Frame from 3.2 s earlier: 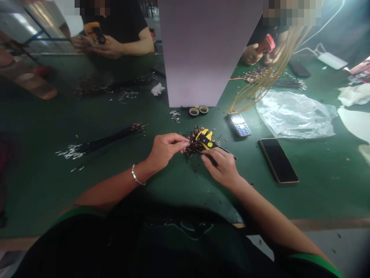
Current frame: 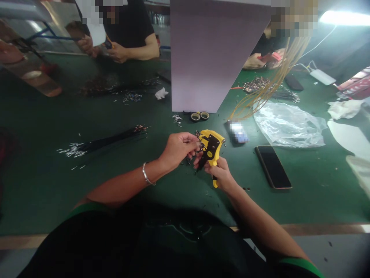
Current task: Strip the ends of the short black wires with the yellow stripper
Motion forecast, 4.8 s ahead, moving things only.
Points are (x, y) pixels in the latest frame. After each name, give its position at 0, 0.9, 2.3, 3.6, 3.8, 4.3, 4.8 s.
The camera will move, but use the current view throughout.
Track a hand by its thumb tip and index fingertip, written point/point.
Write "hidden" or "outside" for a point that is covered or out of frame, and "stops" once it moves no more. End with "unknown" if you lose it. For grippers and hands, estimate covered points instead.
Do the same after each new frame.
short black wire: (198, 144) (205, 148) (201, 150) (194, 140) (194, 141) stops
left hand: (201, 143)/(200, 144) (206, 152)/(204, 156) (201, 154)/(203, 155) (191, 141)/(193, 139) (193, 142)/(194, 141) (193, 145)/(196, 144) (192, 145)/(196, 143)
right hand: (206, 170)/(200, 159) (207, 170)/(203, 164) (202, 162)/(203, 163) (205, 173)/(201, 164) (205, 174)/(201, 166) (204, 173)/(201, 168) (203, 174)/(201, 170)

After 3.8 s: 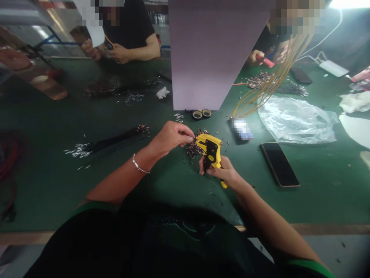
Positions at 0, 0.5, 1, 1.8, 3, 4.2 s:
yellow and black wire stripper: (212, 153) (211, 154) (210, 154) (207, 156) (220, 148) (232, 145)
short black wire: (195, 139) (195, 141) (194, 141) (193, 141) (198, 143) (208, 159)
left hand: (193, 140)/(195, 139) (194, 143)/(196, 142) (193, 143)/(196, 141) (191, 143)/(194, 141) (197, 144)/(198, 142) (208, 162)/(210, 161)
right hand: (206, 172)/(203, 164) (205, 172)/(203, 166) (204, 172)/(203, 168) (203, 174)/(202, 169) (210, 163)/(208, 155) (215, 162)/(216, 159)

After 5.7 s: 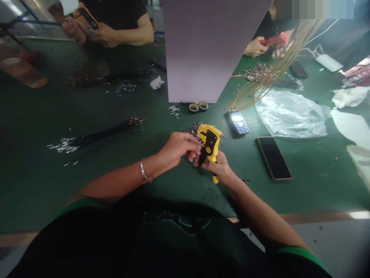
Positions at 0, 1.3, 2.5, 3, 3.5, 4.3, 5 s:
yellow and black wire stripper: (210, 146) (209, 147) (204, 142) (212, 143) stops
left hand: (200, 149)/(201, 146) (200, 152)/(200, 150) (196, 145)/(197, 142) (181, 123)/(180, 121) (163, 114)/(167, 109) (121, 140)/(121, 142) (123, 139)/(124, 141)
right hand: (201, 165)/(200, 158) (199, 161)/(201, 160) (197, 155)/(200, 153) (205, 156)/(204, 152) stops

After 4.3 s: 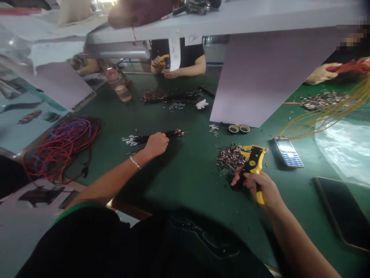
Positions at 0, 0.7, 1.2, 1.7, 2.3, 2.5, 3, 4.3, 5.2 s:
yellow and black wire stripper: (254, 164) (254, 165) (254, 165) (253, 165) (254, 165) (253, 164) (253, 164) (259, 166) (265, 162)
short black wire: hidden hidden hidden hidden hidden hidden hidden (227, 171) (211, 166)
left hand: (167, 142)/(166, 144) (168, 143)/(168, 144) (156, 150)/(159, 150) (156, 140)/(157, 136) (156, 131)/(158, 131) (153, 136)/(154, 135) unknown
right hand: (244, 174)/(240, 171) (244, 174)/(240, 172) (243, 173)/(239, 172) (243, 174)/(239, 171) (243, 174)/(239, 172) (243, 174)/(238, 171) (243, 173)/(239, 171) (245, 180)/(238, 167) (255, 175)/(246, 164)

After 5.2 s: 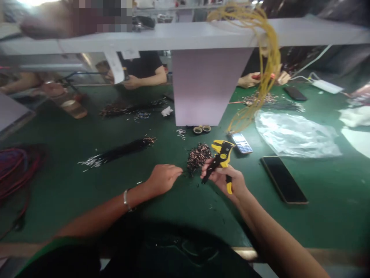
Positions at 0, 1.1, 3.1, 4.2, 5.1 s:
yellow and black wire stripper: (223, 157) (221, 161) (223, 163) (211, 173) (209, 176)
short black wire: (184, 171) (169, 178) (197, 175) (183, 165) (182, 164)
left hand: (180, 173)/(182, 174) (163, 181)/(166, 180) (192, 180)/(192, 181) (177, 166)/(181, 169) (176, 167)/(180, 169)
right hand: (218, 170)/(210, 162) (213, 174)/(208, 167) (211, 179)/(209, 180) (199, 186)/(198, 181) (198, 193)/(195, 181)

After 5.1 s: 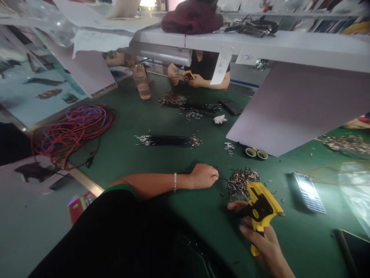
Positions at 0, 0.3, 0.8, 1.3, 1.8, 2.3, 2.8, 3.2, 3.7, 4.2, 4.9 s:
yellow and black wire stripper: (260, 211) (258, 212) (262, 210) (281, 207) (285, 208) (309, 210) (320, 212) (321, 211) (299, 204) (310, 216) (304, 212)
short black wire: (221, 178) (221, 177) (221, 177) (221, 177) (221, 176) (227, 191) (246, 181) (241, 212) (242, 175) (243, 197) (245, 202)
left hand: (214, 177)/(216, 181) (214, 177)/(216, 180) (214, 176)/(216, 180) (215, 174)/(216, 178) (215, 174)/(216, 177) (223, 192)/(222, 195) (243, 181)/(244, 182) (238, 210)/(239, 212) (240, 175)/(238, 175) (237, 195)/(235, 201) (243, 198)/(241, 203)
right hand: (240, 222)/(236, 206) (238, 225)/(235, 208) (241, 221)/(236, 210) (255, 217)/(254, 202) (258, 217)/(257, 202) (275, 216)/(276, 202) (284, 216)/(287, 205) (289, 215)/(292, 204) (278, 211)/(280, 200) (287, 232)/(280, 209) (281, 225)/(278, 208)

